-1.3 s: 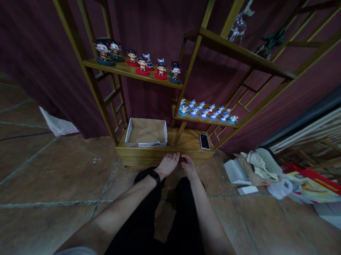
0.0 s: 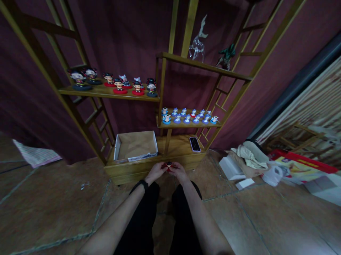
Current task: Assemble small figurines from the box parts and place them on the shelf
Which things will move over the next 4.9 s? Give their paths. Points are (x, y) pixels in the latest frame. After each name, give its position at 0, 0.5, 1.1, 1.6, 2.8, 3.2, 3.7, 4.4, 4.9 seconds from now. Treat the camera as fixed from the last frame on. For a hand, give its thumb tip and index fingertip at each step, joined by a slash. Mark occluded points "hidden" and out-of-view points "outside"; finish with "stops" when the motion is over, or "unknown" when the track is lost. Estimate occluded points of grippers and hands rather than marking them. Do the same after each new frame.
left hand: (168, 168)/(169, 168) (169, 168)/(169, 169) (170, 168)/(169, 168) (171, 169)/(171, 165) (169, 170)/(168, 165) (168, 170)/(168, 164) (169, 170)/(171, 162) stops

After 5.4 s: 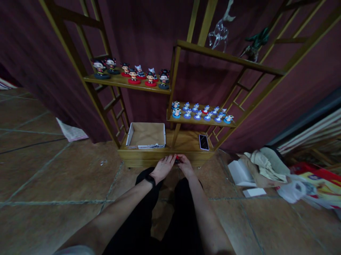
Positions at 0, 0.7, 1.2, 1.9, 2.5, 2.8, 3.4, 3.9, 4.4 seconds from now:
left hand: (169, 164)/(176, 156) (174, 162)/(173, 161) (174, 161)/(174, 161) (173, 161)/(173, 163) (173, 161)/(173, 162) (173, 161)/(173, 162) (173, 162)/(174, 159) (171, 163)/(174, 157) (170, 165)/(175, 156)

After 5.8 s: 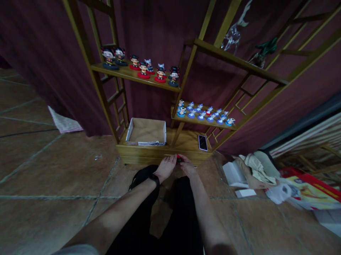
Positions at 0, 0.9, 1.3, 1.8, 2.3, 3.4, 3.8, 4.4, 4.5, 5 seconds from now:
right hand: (179, 164)/(179, 156) (177, 161)/(178, 158) (176, 161)/(178, 160) (176, 161)/(177, 159) (176, 159)/(177, 158) (176, 160)/(176, 158) (177, 159)/(177, 157) (177, 158)/(177, 157) stops

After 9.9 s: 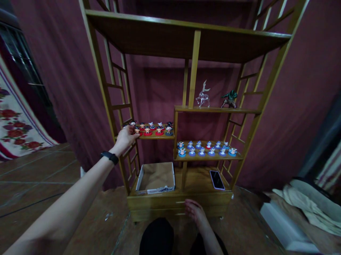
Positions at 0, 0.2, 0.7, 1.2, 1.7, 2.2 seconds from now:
right hand: (188, 204)/(187, 202) (189, 203)/(187, 201) (189, 203)/(187, 201) (191, 203)/(189, 201) (192, 203)/(190, 201) (197, 203)/(195, 200)

